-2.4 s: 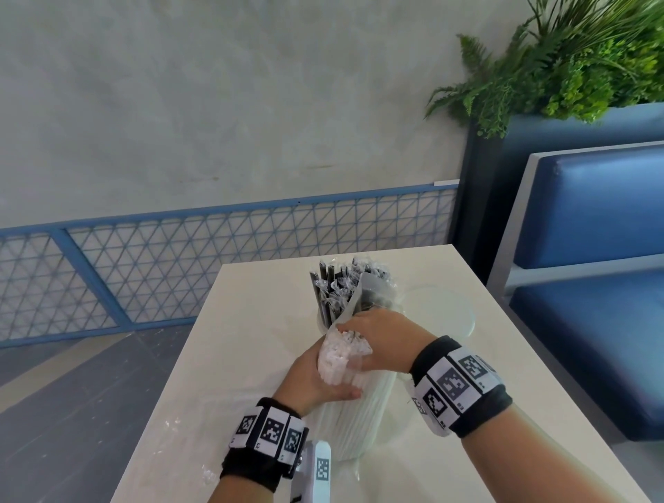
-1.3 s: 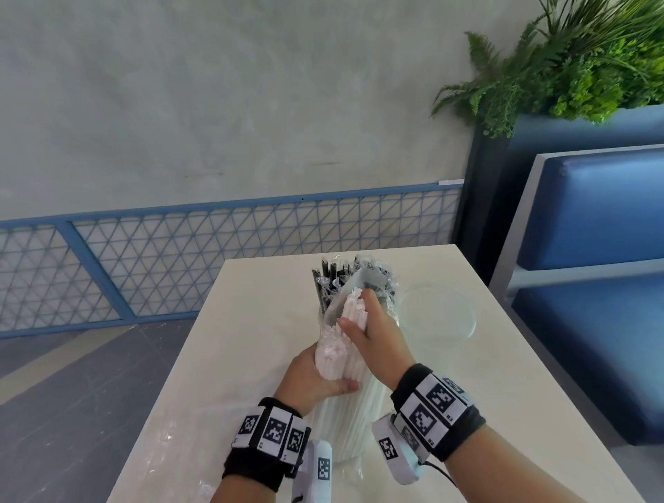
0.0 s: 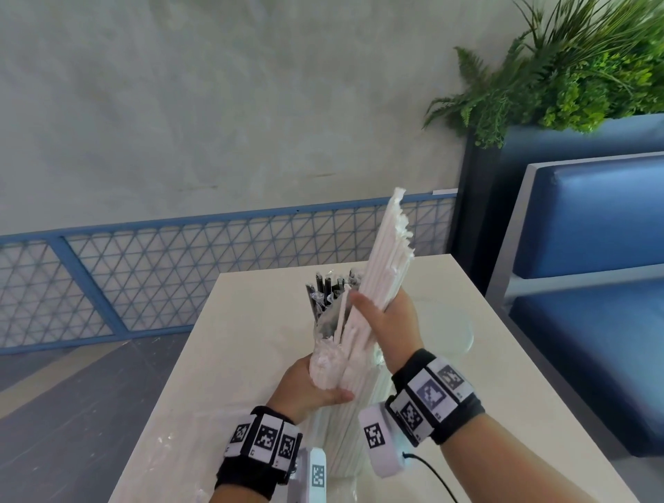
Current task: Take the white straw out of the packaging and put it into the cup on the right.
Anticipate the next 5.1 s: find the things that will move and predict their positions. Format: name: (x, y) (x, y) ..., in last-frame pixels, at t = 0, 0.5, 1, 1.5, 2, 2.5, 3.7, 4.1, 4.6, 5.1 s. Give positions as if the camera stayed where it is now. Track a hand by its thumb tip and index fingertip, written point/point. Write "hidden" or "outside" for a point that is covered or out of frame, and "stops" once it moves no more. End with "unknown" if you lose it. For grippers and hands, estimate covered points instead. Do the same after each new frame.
bunch of white wrapped straws: (378, 278) (394, 250) (421, 243) (423, 252) (497, 221) (470, 232) (452, 343) stops
left hand: (357, 397)/(342, 367) (355, 395)/(344, 371) (353, 392)/(343, 372) (355, 392)/(345, 376) (358, 387)/(349, 374) (356, 386)/(348, 371) (341, 393)/(334, 377) (354, 404)/(338, 356) (355, 400)/(342, 359) (361, 401)/(346, 361)
right hand: (350, 292)/(358, 285) (356, 284)/(364, 283) (374, 266)/(378, 271) (364, 284)/(372, 287) (437, 249)/(443, 250) (428, 267)/(449, 257) (361, 336)/(366, 335) (376, 354)/(364, 331) (377, 381)/(362, 325) (359, 368)/(365, 326)

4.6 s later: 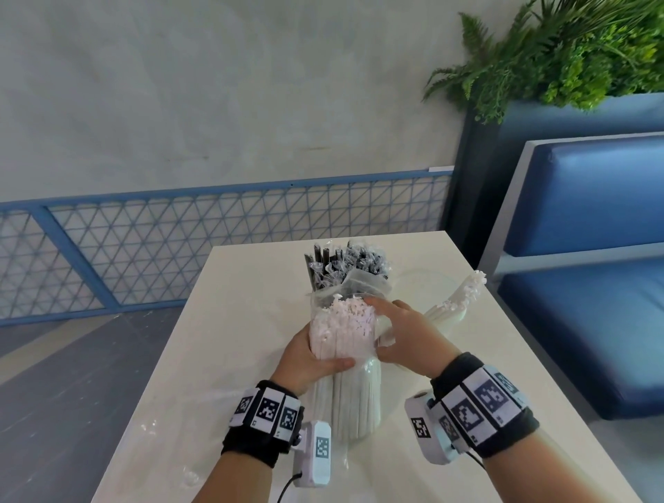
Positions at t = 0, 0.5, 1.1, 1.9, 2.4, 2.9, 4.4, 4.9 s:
bunch of white wrapped straws: hidden hidden hidden (381, 321) (376, 323) (410, 282) (509, 209) (543, 193)
left hand: (352, 365)/(340, 326) (359, 365)/(343, 328) (354, 372)/(340, 319) (356, 362)/(341, 317) (357, 360)/(344, 317) (355, 356)/(339, 315) (357, 349)/(343, 315) (351, 344)/(340, 314)
right hand: (375, 347)/(360, 294) (357, 334)/(364, 294) (349, 349)/(372, 332) (371, 279)/(383, 288) (350, 315)/(359, 296) (391, 263)/(399, 259) (485, 190)/(497, 196) (515, 176)/(538, 183)

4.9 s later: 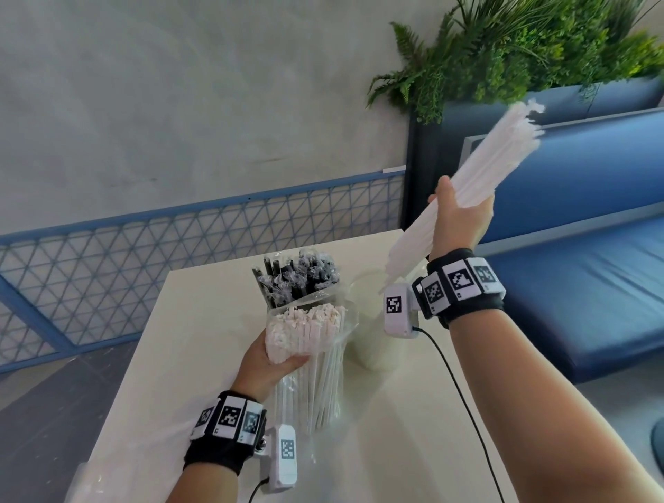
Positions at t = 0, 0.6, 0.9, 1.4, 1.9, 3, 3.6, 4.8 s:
clear plastic straw bag: (311, 368) (331, 372) (328, 368) (325, 367) (326, 368) (327, 378) (325, 375) (333, 368)
bunch of white wrapped straws: (464, 189) (380, 291) (378, 305) (378, 296) (374, 299) (374, 299) hidden hidden
bunch of white wrapped straws: hidden hidden hidden hidden hidden hidden (352, 319) (388, 281)
left hand: (309, 356)/(295, 327) (330, 361)/(314, 330) (326, 362)/(312, 330) (325, 359)/(310, 330) (323, 360)/(310, 333) (329, 364)/(310, 324) (327, 359)/(310, 326) (334, 356)/(315, 318)
right hand: (438, 175)/(462, 180) (362, 262)/(375, 246) (387, 265)/(419, 244) (366, 298)/(377, 263) (369, 248)/(374, 231) (323, 356)/(330, 331) (336, 275)/(354, 299) (362, 276)/(372, 271)

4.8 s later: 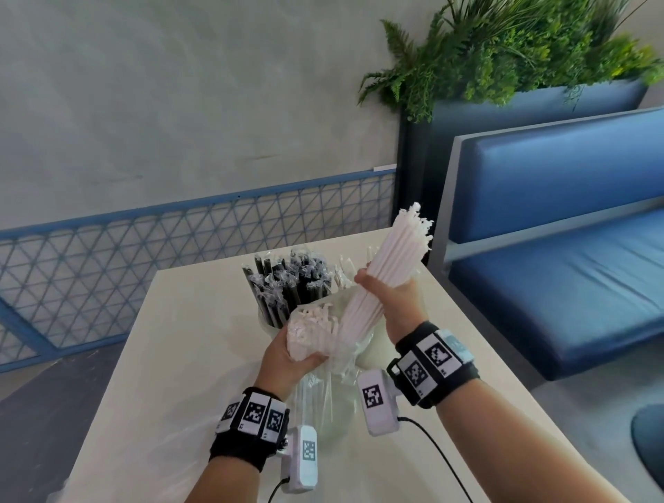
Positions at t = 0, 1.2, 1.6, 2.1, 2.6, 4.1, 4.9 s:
clear plastic straw bag: (327, 368) (322, 366) (322, 362) (320, 363) (321, 362) (314, 371) (307, 370)
bunch of white wrapped straws: (382, 280) (383, 264) (385, 275) (380, 275) (369, 283) hidden hidden
left hand: (327, 356)/(308, 318) (316, 355)/(300, 326) (317, 354)/(303, 328) (316, 354)/(301, 326) (316, 354)/(302, 328) (315, 359)/(308, 338) (312, 352)/(302, 333)
right hand: (356, 275)/(365, 270) (363, 261)/(374, 257) (361, 279)/(411, 252) (361, 287)/(382, 272) (350, 272)/(371, 240) (320, 314)/(318, 318) (301, 351)/(307, 336)

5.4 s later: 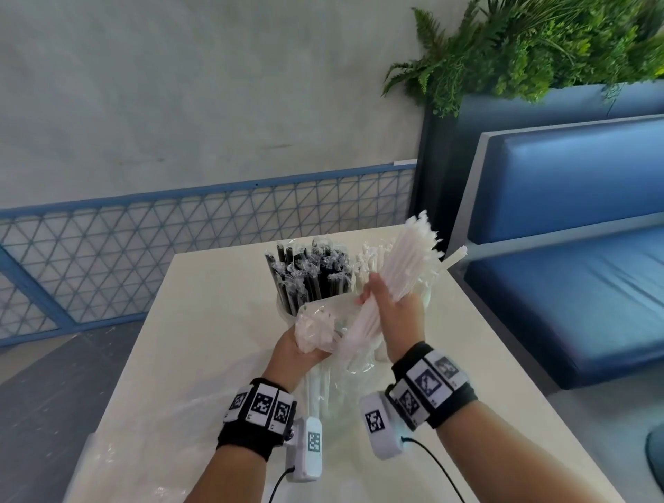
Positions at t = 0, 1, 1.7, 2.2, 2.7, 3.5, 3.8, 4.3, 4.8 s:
clear plastic straw bag: (337, 358) (337, 354) (336, 354) (336, 354) (333, 355) (326, 379) (328, 379) (329, 375) (342, 369)
bunch of white wrapped straws: (388, 288) (427, 206) (441, 208) (402, 258) (395, 277) (400, 275) (400, 275) (400, 275) hidden
bunch of white wrapped straws: (316, 358) (311, 359) (310, 360) (310, 358) (309, 360) (314, 360) (322, 354) (348, 319) (370, 283)
left hand: (334, 350)/(330, 330) (324, 343)/(319, 330) (323, 343)/(318, 330) (324, 341)/(318, 329) (324, 342)/(318, 328) (346, 378)/(330, 326) (342, 384)/(327, 317) (335, 377)/(336, 348) (335, 364)/(334, 335)
right hand: (372, 272)/(363, 296) (411, 191)/(420, 190) (424, 195)/(443, 185) (386, 237)/(395, 233) (370, 259)/(390, 240) (304, 360)/(311, 331) (302, 353)/(309, 343) (329, 294)/(332, 294) (344, 278)/(344, 280)

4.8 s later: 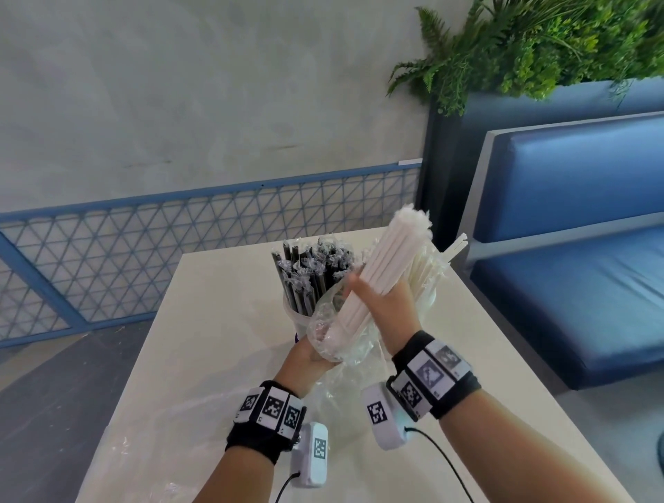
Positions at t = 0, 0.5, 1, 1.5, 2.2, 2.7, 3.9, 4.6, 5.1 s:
clear plastic straw bag: (348, 366) (349, 364) (347, 366) (344, 351) (310, 332) (271, 363) (210, 432) (212, 435) (236, 430)
bunch of white wrapped straws: (376, 280) (452, 203) (472, 185) (401, 250) (408, 270) stops
left hand: (341, 361)/(340, 332) (335, 357)/(337, 337) (331, 362)/(332, 340) (334, 358)/(337, 336) (303, 335)/(288, 329) (263, 360)/(191, 362) (146, 409)/(156, 419) (252, 469)/(229, 414) (241, 471)/(214, 404)
right hand: (349, 275)/(350, 277) (435, 176)/(444, 182) (454, 158)/(470, 158) (378, 249)/(388, 249) (386, 286)/(413, 256) (344, 379)/(339, 364) (259, 470)/(269, 408) (268, 468)/(278, 416) (302, 454)/(316, 393)

